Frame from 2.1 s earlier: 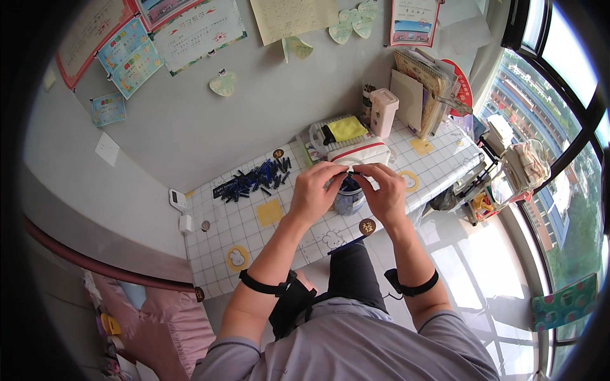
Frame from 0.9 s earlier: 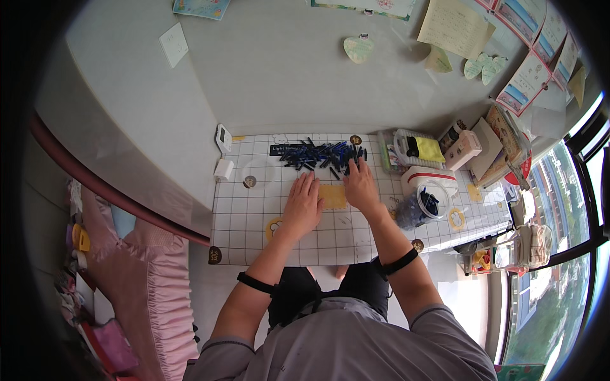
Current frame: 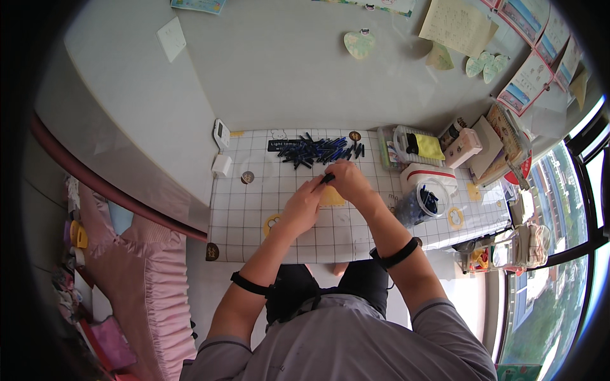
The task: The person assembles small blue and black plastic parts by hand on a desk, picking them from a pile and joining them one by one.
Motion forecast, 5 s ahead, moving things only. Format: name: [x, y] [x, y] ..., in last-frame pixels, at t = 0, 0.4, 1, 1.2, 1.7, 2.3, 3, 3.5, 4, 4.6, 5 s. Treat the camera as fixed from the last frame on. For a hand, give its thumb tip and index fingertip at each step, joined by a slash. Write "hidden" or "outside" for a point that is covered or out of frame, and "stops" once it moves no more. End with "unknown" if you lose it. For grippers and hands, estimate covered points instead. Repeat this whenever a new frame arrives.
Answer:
bunch of dark blue plastic tubes: [328, 178] [321, 202] [315, 199] [315, 201] [321, 209] [324, 208] [316, 200] [319, 200] [330, 208] stops
bunch of dark blue plastic tubes: hidden [308, 203] [304, 199] [306, 198] [303, 201] [298, 207] [294, 204] [309, 199] [320, 207] stops
left hand: [334, 198]/[341, 179] [318, 215]/[322, 198] [318, 207]/[319, 200] [322, 204]/[321, 199] [320, 204]/[318, 199] [316, 211]/[311, 205] [312, 213]/[309, 206] [326, 204]/[323, 196] [336, 210]/[334, 202] stops
right hand: [344, 182]/[343, 172] [341, 207]/[338, 193] [326, 209]/[334, 186] [327, 210]/[331, 190] [336, 218]/[340, 203] [343, 213]/[344, 202] [338, 207]/[339, 201] [336, 204]/[338, 197] [345, 211]/[345, 199] stops

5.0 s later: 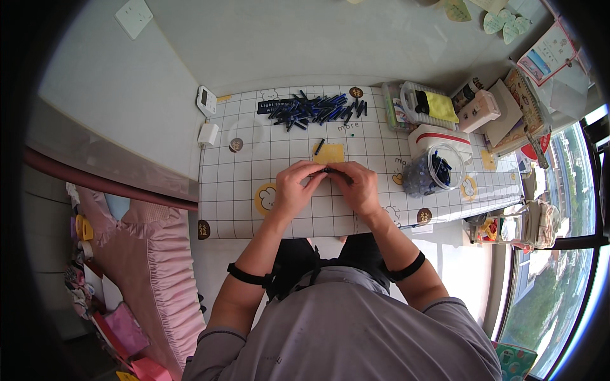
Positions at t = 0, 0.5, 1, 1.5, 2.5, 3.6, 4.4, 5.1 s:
bunch of dark blue plastic tubes: [336, 172] [333, 172] [326, 165] [388, 146] [417, 144] hidden hidden hidden
bunch of dark blue plastic tubes: [319, 172] [315, 172] [310, 164] [377, 143] hidden hidden hidden hidden
bunch of dark blue plastic tubes: hidden hidden hidden hidden hidden hidden [326, 156] [316, 164]
left hand: [340, 173]/[340, 163] [337, 173]/[336, 166] [332, 167]/[331, 161] [386, 149]/[395, 140] [418, 141]/[425, 128] [310, 143]/[316, 119] [318, 163]/[324, 149] [312, 161]/[315, 152]
right hand: [350, 172]/[349, 161] [346, 173]/[345, 163] [338, 168]/[342, 161] [408, 155]/[416, 147] [433, 155]/[440, 146] [320, 154]/[328, 124] [343, 166]/[340, 144] [350, 159]/[344, 152]

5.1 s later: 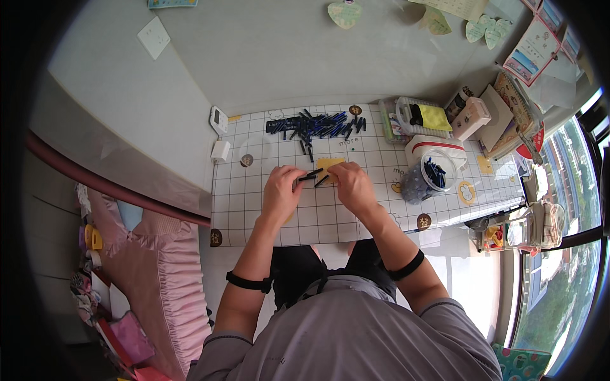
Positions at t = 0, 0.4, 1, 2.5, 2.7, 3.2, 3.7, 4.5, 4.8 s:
bunch of dark blue plastic tubes: [309, 176] [315, 176] [309, 170] [312, 183] [310, 178] [324, 188] [333, 191] [328, 189] [327, 190]
bunch of dark blue plastic tubes: [322, 181] [322, 180] [316, 177] [335, 178] [332, 176] [337, 188] [346, 190] stops
left hand: [318, 178]/[321, 169] [327, 180]/[329, 170] [323, 174]/[326, 167] [331, 190]/[327, 185] [331, 183]/[328, 177] [343, 189]/[341, 180] [351, 191]/[350, 183] [345, 191]/[345, 181] [346, 191]/[345, 182]
right hand: [355, 175]/[349, 169] [368, 174]/[362, 169] [340, 181]/[334, 179] [354, 182]/[352, 173] [350, 179]/[350, 171] [353, 188]/[354, 179] [359, 188]/[361, 180] [354, 190]/[354, 178] [354, 191]/[353, 179]

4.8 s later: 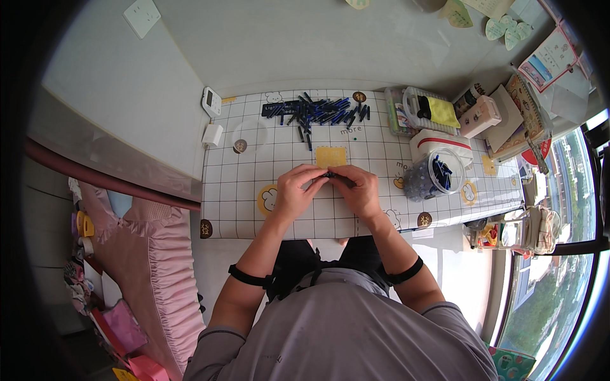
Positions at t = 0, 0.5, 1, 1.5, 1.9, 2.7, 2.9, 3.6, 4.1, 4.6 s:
bunch of dark blue plastic tubes: [322, 176] [320, 174] [316, 167] [391, 151] [417, 153] hidden hidden hidden hidden hidden
bunch of dark blue plastic tubes: [337, 176] [336, 174] [328, 168] [400, 156] [424, 158] hidden hidden hidden hidden hidden
bunch of dark blue plastic tubes: hidden hidden hidden hidden hidden hidden hidden hidden [303, 135] [315, 165]
left hand: [341, 178]/[341, 168] [342, 175]/[340, 168] [340, 170]/[339, 162] [405, 158]/[416, 150] [426, 159]/[438, 153] [406, 139]/[413, 117] [359, 130]/[355, 106] [310, 126]/[307, 110] [318, 156]/[323, 136] [321, 170]/[334, 155]
right hand: [349, 178]/[350, 166] [347, 175]/[350, 165] [345, 169]/[351, 164] [418, 163]/[426, 157] [441, 162]/[448, 157] [440, 162]/[445, 147] [367, 165]/[371, 147] [302, 161]/[314, 128] [324, 164]/[334, 133] [347, 177]/[346, 157]

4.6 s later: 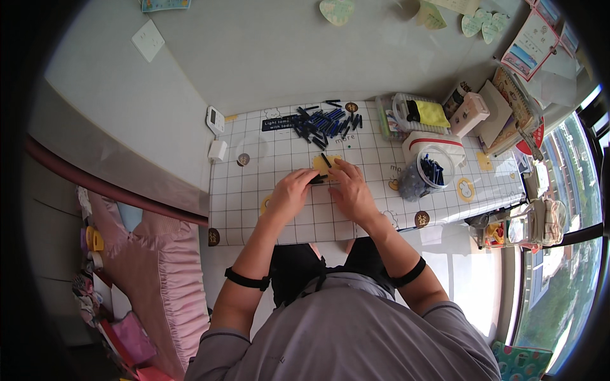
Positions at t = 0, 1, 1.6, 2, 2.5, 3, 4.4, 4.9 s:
bunch of dark blue plastic tubes: [317, 179] [320, 182] [319, 183] [312, 183] [302, 187] [309, 181] [317, 179] [318, 177]
bunch of dark blue plastic tubes: [326, 160] [325, 160] [320, 168] [319, 175] [318, 180] [319, 181] [329, 172] [334, 169]
left hand: [324, 184]/[335, 168] [329, 185]/[336, 173] [326, 186]/[331, 178] [327, 186]/[329, 180] [317, 193]/[315, 186] [328, 187]/[322, 182] [336, 182]/[329, 176] [336, 182]/[333, 174]
right hand: [350, 189]/[347, 169] [349, 171]/[345, 163] [345, 175]/[345, 174] [337, 178]/[338, 174] [333, 185]/[339, 176] [333, 186]/[341, 176] [351, 175]/[352, 171] [353, 171]/[355, 166]

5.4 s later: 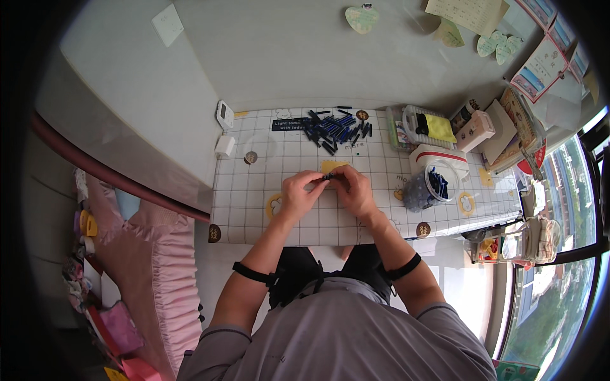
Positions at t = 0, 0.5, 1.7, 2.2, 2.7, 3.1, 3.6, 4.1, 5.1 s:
bunch of dark blue plastic tubes: [323, 178] [324, 183] [317, 188] [316, 184] [318, 169] [396, 152] [406, 153] hidden hidden
bunch of dark blue plastic tubes: [334, 176] [335, 183] [335, 188] [334, 185] [331, 172] [406, 156] [413, 157] hidden hidden
left hand: [342, 180]/[341, 172] [343, 186]/[342, 177] [341, 189]/[341, 179] [339, 187]/[339, 179] [341, 173]/[340, 166] [405, 160]/[413, 151] [416, 157]/[423, 152] [403, 144]/[410, 137] [323, 159]/[328, 135]
right hand: [351, 178]/[352, 169] [350, 186]/[352, 176] [348, 190]/[349, 180] [345, 188]/[347, 180] [348, 172]/[349, 166] [422, 163]/[428, 158] [431, 168]/[436, 162] [435, 164]/[438, 151] [335, 170]/[337, 144]

